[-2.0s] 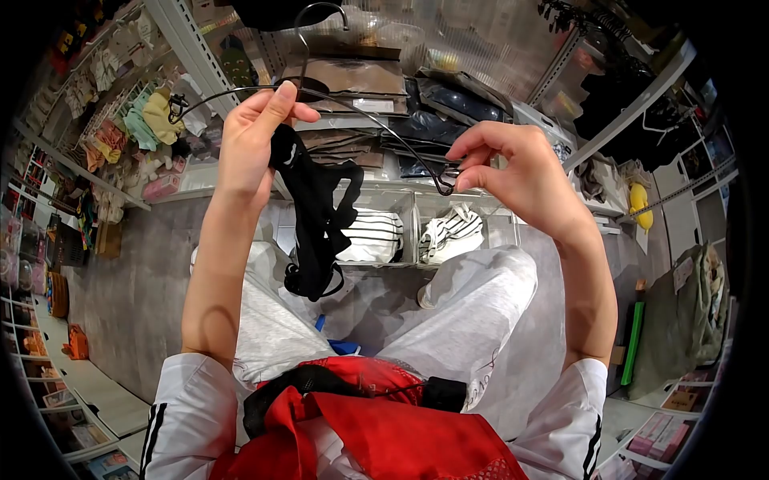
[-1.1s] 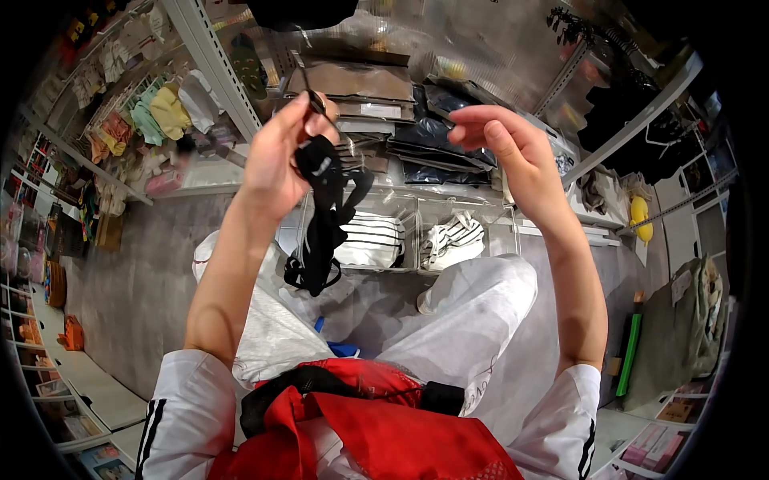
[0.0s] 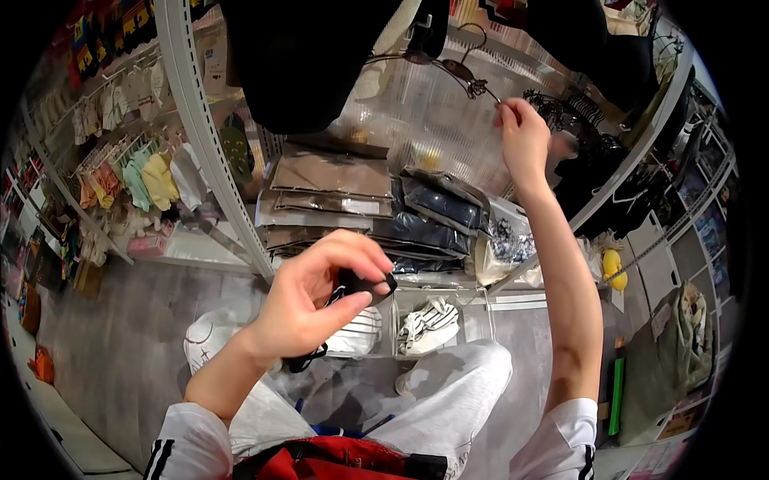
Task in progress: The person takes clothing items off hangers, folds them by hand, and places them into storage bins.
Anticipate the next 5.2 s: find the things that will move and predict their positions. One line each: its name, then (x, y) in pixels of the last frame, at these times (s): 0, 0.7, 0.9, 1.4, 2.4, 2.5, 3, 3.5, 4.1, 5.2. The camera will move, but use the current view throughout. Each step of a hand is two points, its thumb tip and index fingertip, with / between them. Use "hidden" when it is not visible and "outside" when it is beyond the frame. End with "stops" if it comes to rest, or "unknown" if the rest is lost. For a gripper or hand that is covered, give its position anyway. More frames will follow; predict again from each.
black top with white stripes: (330, 314) (301, 351) (311, 364) (341, 323) (340, 348) (339, 340) (339, 311) (339, 323) (339, 318) (348, 323)
black wire clip hanger: (458, 70) (411, 72) hidden hidden hidden hidden hidden hidden hidden hidden
white top with black stripes: (429, 325) (429, 325) (429, 325) (429, 325) (429, 325) (429, 325) (429, 325) (429, 325) (429, 325) (422, 299)
left hand: (366, 301)/(371, 278) (300, 270)/(331, 244) (314, 267)/(346, 243) (223, 210)/(234, 186) (292, 348)/(286, 346) (302, 322)/(297, 320) (322, 317)/(319, 297) (324, 335)/(328, 320) (320, 315)/(324, 295) (326, 340)/(332, 307)
right hand: (503, 109)/(499, 108) (449, 143)/(457, 125) (345, 333)/(362, 281) (420, 342)/(420, 328) (400, 350)/(397, 346) (395, 329)/(391, 326) (361, 321)/(359, 301) (354, 328)/(352, 306) (361, 323)/(359, 300) (415, 313)/(431, 314)

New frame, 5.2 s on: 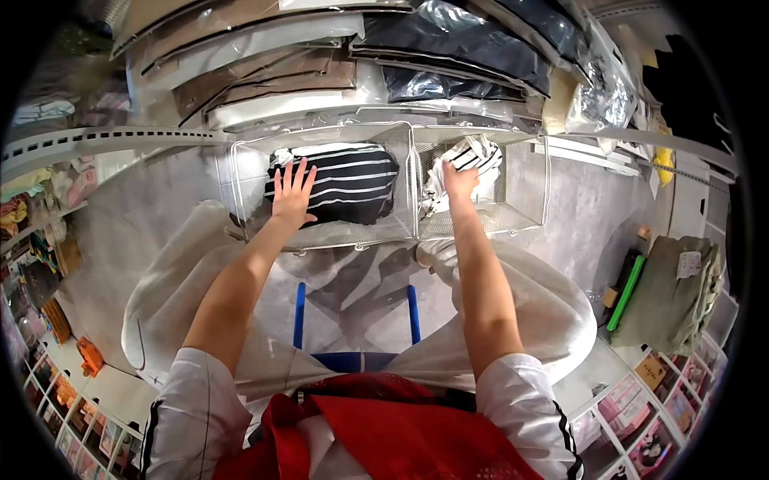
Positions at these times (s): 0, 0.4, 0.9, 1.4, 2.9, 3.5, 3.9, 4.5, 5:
black top with white stripes: (342, 184) (342, 204) (322, 221) stops
white top with black stripes: (466, 168) (484, 183) (360, 182) (229, 276) (311, 205) (307, 228) (310, 236) (280, 201) (236, 233)
black wire clip hanger: hidden hidden (518, 239) (266, 110) (131, 175) (178, 190) (169, 187) (123, 175) (146, 190)
left hand: (314, 219)/(314, 168) (318, 204)/(320, 170) (219, 211)/(106, 96) (132, 140)/(130, 120) (160, 132)/(188, 154) (210, 163)/(226, 189) (187, 155)/(206, 175) (121, 147)/(150, 164) (155, 171)/(170, 204)
right hand: (445, 164)/(469, 166) (480, 199)/(476, 202) (502, 327)/(522, 284) (325, 187)/(317, 215) (400, 103)/(388, 110) (358, 145)/(349, 142) (341, 162)/(357, 153) (394, 93)/(381, 99) (386, 115)/(406, 119)

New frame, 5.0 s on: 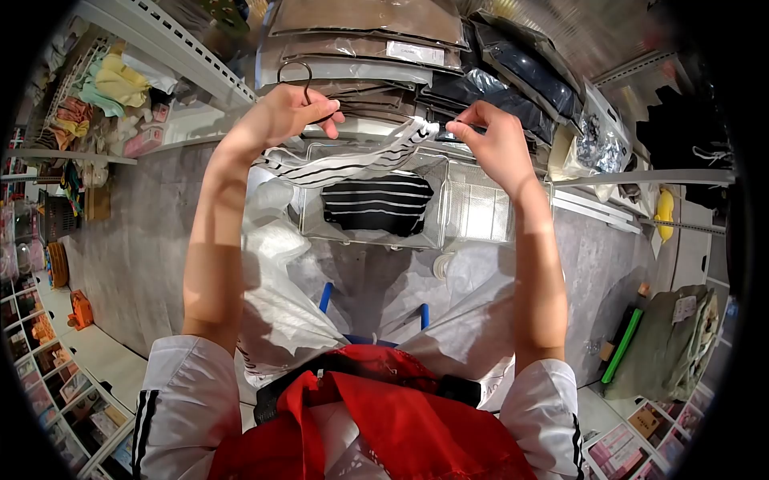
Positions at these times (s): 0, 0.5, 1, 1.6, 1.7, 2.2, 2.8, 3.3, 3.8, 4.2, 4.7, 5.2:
white top with black stripes: (354, 164) (385, 145) (379, 168) (413, 155) (413, 150) (383, 192) (460, 204) (425, 151) (411, 159) (402, 155) (429, 135) (420, 154)
black wire clip hanger: (317, 114) (335, 99) (375, 123) (352, 108) (357, 93) (339, 73) (359, 102) (333, 89) (328, 99) (344, 102) (354, 90) (389, 122)
left hand: (335, 105)/(329, 128) (353, 85)/(362, 105) (390, 119)/(395, 129) (365, 102)/(380, 109) (358, 95)/(378, 89) (361, 89)/(348, 64) (372, 108)/(366, 99) (340, 88)/(336, 92) (338, 102)/(329, 101) (355, 106)/(351, 108) (369, 88)/(370, 92) (398, 124)/(389, 117)
right hand: (454, 117)/(461, 123) (443, 106)/(450, 94) (402, 132)/(393, 145) (500, 100)/(489, 97) (471, 110)/(469, 107) (392, 131)/(386, 154) (462, 113)/(443, 138) (456, 122)/(452, 120) (456, 158)/(457, 154) (477, 122)/(477, 125) (492, 101)/(481, 98) (450, 108)/(438, 111)

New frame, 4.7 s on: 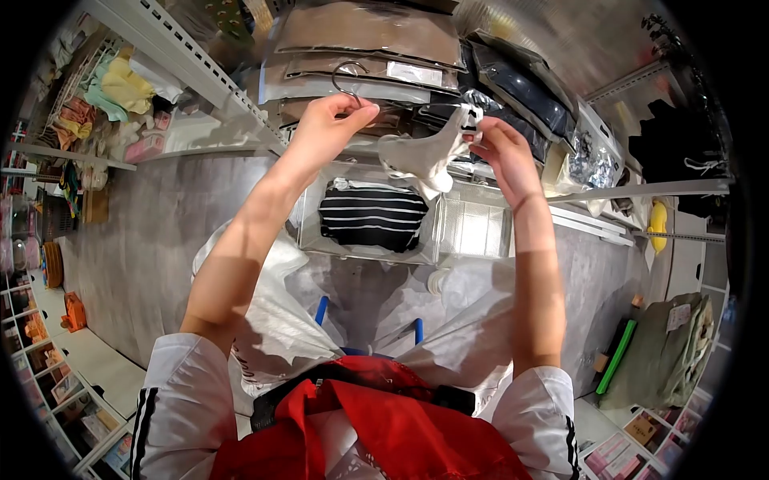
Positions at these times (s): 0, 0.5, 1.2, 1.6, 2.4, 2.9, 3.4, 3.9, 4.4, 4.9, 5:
white top with black stripes: (427, 156) (418, 174) (442, 156) (422, 171) (383, 196) (388, 200) (378, 206) (380, 198) (351, 192) (383, 169) (380, 164)
black wire clip hanger: (357, 110) (390, 143) (374, 121) (440, 99) (542, 125) (597, 135) hidden hidden hidden hidden hidden
left hand: (371, 110)/(372, 113) (398, 145)/(389, 138) (389, 134)/(386, 141) (402, 148)/(400, 122) (387, 169)/(398, 161) (385, 161)/(390, 161) (397, 157)/(405, 149) (385, 155)/(394, 157) (344, 114)/(379, 154) (397, 135)/(399, 121) (398, 128)/(403, 113)
right hand: (487, 123)/(477, 120) (447, 130)/(436, 133) (515, 120)/(427, 127) (449, 127)/(452, 147) (532, 125)/(539, 101) (580, 118)/(594, 149) unknown

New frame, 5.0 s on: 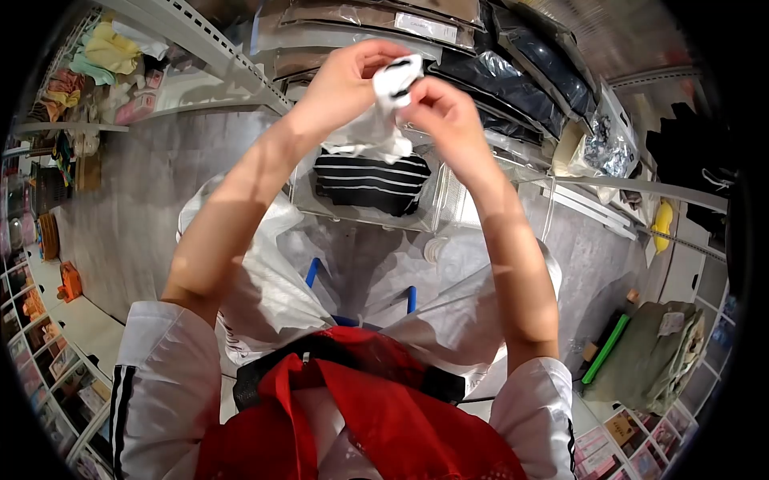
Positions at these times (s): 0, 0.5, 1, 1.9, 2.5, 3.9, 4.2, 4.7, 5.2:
white top with black stripes: (379, 120) (381, 135) (442, 151) (428, 128) (375, 179) (381, 160) (372, 170) stops
left hand: (402, 80)/(410, 64) (406, 85)/(413, 80) (421, 150)/(424, 117) (355, 127)/(364, 102) (328, 141)/(336, 136) (342, 167)/(348, 164) (319, 201)/(327, 189) (340, 188)/(358, 157) (340, 182)/(357, 158)
right hand: (399, 110)/(404, 112) (408, 92)/(398, 98) (564, 36)/outside (513, 174)/(492, 164) (429, 162)/(422, 156) (416, 166)/(423, 160) (412, 205)/(413, 187) (395, 194)/(409, 170) (395, 193)/(410, 174)

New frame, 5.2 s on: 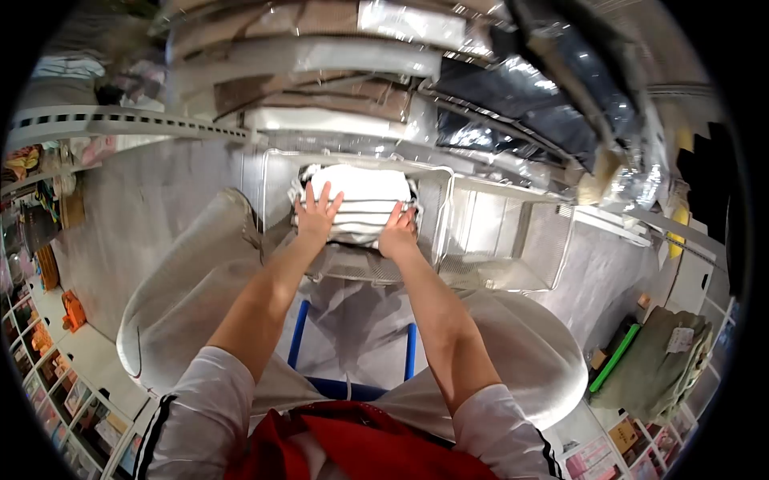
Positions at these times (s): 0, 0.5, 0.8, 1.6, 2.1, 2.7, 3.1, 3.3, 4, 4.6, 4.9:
white top with black stripes: (358, 203) (355, 223) stops
black wire clip hanger: hidden hidden hidden hidden outside (207, 185) (209, 184) (220, 192) (227, 203) (236, 216) (246, 164)
left hand: (321, 222)/(339, 192) (312, 247)/(316, 200) (336, 295)/(344, 266) (340, 333)/(352, 317) (344, 394)/(312, 374) (218, 183)/(215, 211) (227, 181)/(219, 206) (232, 200)/(220, 218) (236, 202)/(219, 217) (244, 206)/(221, 222) (236, 184)/(241, 197)
right hand: (387, 232)/(404, 206) (657, 168)/(634, 170) unknown

